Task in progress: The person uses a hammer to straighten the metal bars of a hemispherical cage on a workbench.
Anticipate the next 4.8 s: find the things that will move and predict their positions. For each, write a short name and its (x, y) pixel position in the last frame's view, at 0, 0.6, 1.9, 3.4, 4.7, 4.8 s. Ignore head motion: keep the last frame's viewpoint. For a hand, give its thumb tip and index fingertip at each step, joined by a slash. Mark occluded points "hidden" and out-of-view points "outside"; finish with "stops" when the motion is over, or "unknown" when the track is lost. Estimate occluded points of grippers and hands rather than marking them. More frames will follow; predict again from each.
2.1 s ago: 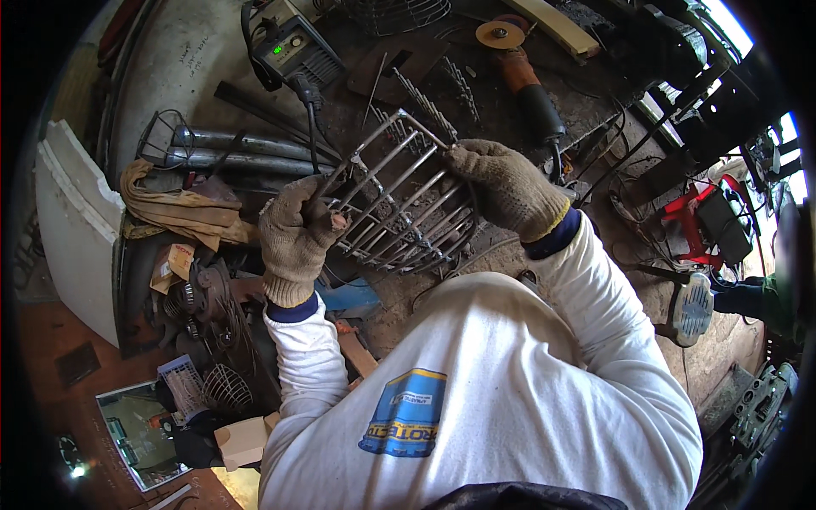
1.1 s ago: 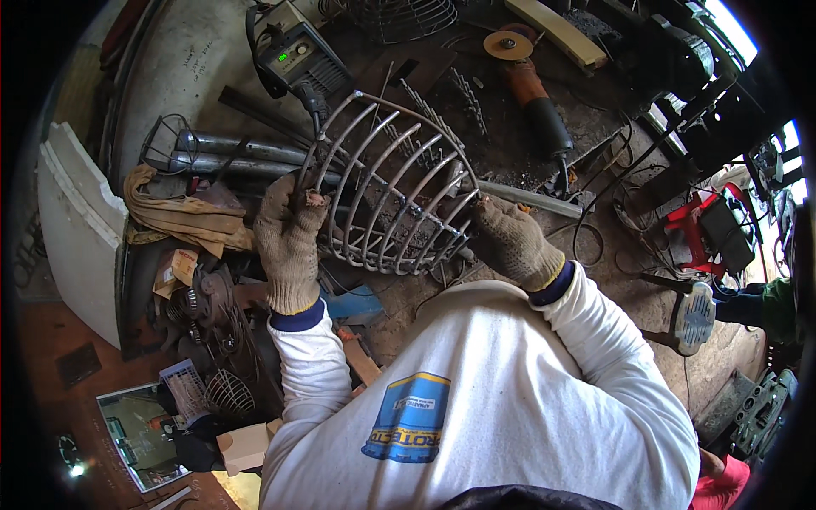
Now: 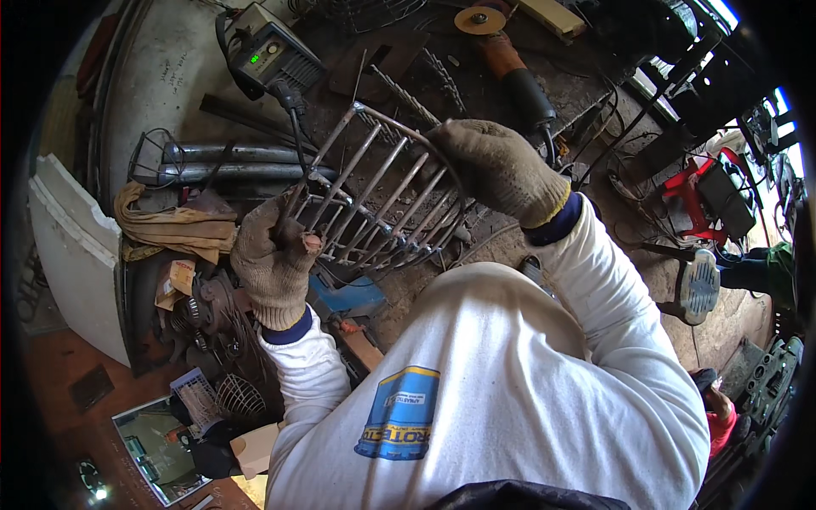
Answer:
hemispherical metal bar cage: (380, 191) (389, 191) (376, 175) (380, 219) (370, 213) (362, 207)
steel hammer with cylindrical head: (549, 182) (549, 182) (549, 182) (466, 143) (487, 146) (501, 143)
left hand: (321, 236)/(286, 194) (332, 233)/(291, 192) (358, 214)/(389, 203) (307, 198)/(309, 191) (279, 197)/(287, 191) (252, 200)/(268, 191)
right hand: (438, 146)/(426, 136) (452, 166)/(432, 163) (445, 190)/(425, 177) (483, 168)/(485, 151) (466, 175)/(462, 148) (481, 164)/(477, 146)

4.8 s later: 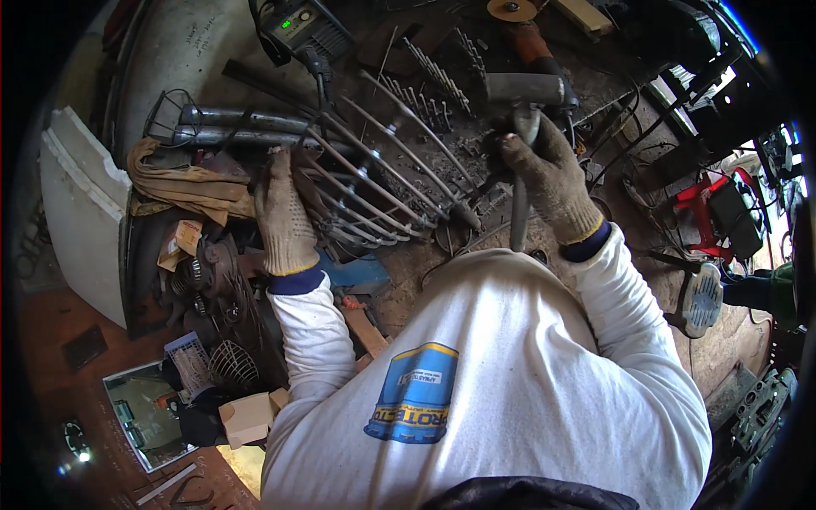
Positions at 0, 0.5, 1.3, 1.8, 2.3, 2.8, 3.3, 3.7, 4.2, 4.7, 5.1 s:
hemispherical metal bar cage: (385, 163) (378, 167) (350, 163) (385, 177) (379, 181) (419, 178) (424, 156) (420, 177) (419, 184) (415, 191) (410, 196)
steel hammer with cylindrical head: (527, 117) (521, 127) (527, 138) (509, 157) (492, 150) (478, 188) (473, 171) (490, 186) (514, 171) (522, 126) (495, 123)
left hand: (274, 148)/(290, 143) (304, 179)/(316, 182) (286, 146)/(282, 161) (341, 163)/(329, 158) (350, 136)/(326, 147) (396, 153)/(366, 160) (398, 149)/(374, 164) (393, 152)/(361, 165) (386, 153)/(357, 163) (372, 152)/(362, 150) (381, 154)/(373, 150)
right hand: (506, 133)/(503, 119) (507, 147)/(501, 120) (516, 164)/(515, 143) (511, 188)/(508, 159) (505, 175)/(506, 154) (493, 208)/(486, 160) (505, 202)/(491, 159) (510, 210)/(505, 159) (519, 204)/(520, 165) (503, 171)/(501, 135) (484, 173)/(472, 129)

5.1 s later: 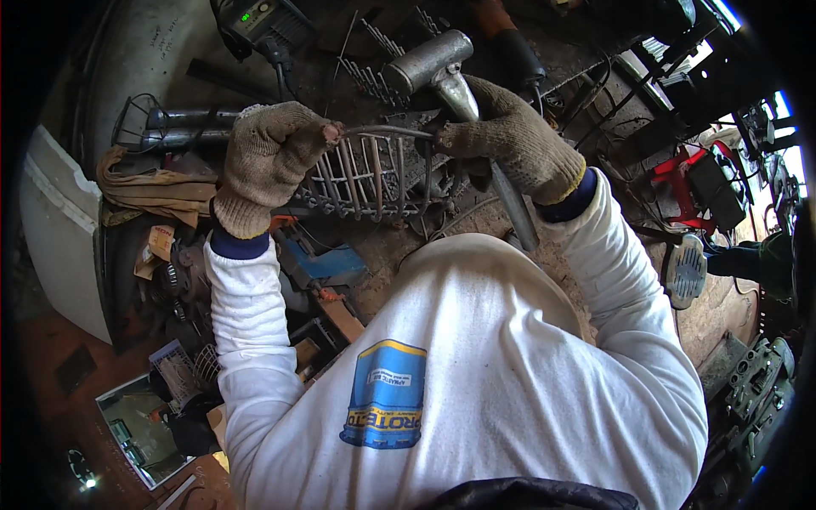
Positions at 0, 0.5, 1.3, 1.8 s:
hemispherical metal bar cage: (367, 173) (348, 172) (362, 162) (362, 168)
steel hammer with cylindrical head: (450, 88) (431, 111) (468, 44) (475, 66)
left hand: (334, 132)/(328, 130) (261, 130)/(271, 123) (343, 114)/(328, 121) (418, 127)/(400, 98)
right hand: (443, 143)/(430, 101) (450, 125)/(445, 105) (478, 55)/(474, 42) (411, 174)/(397, 155)

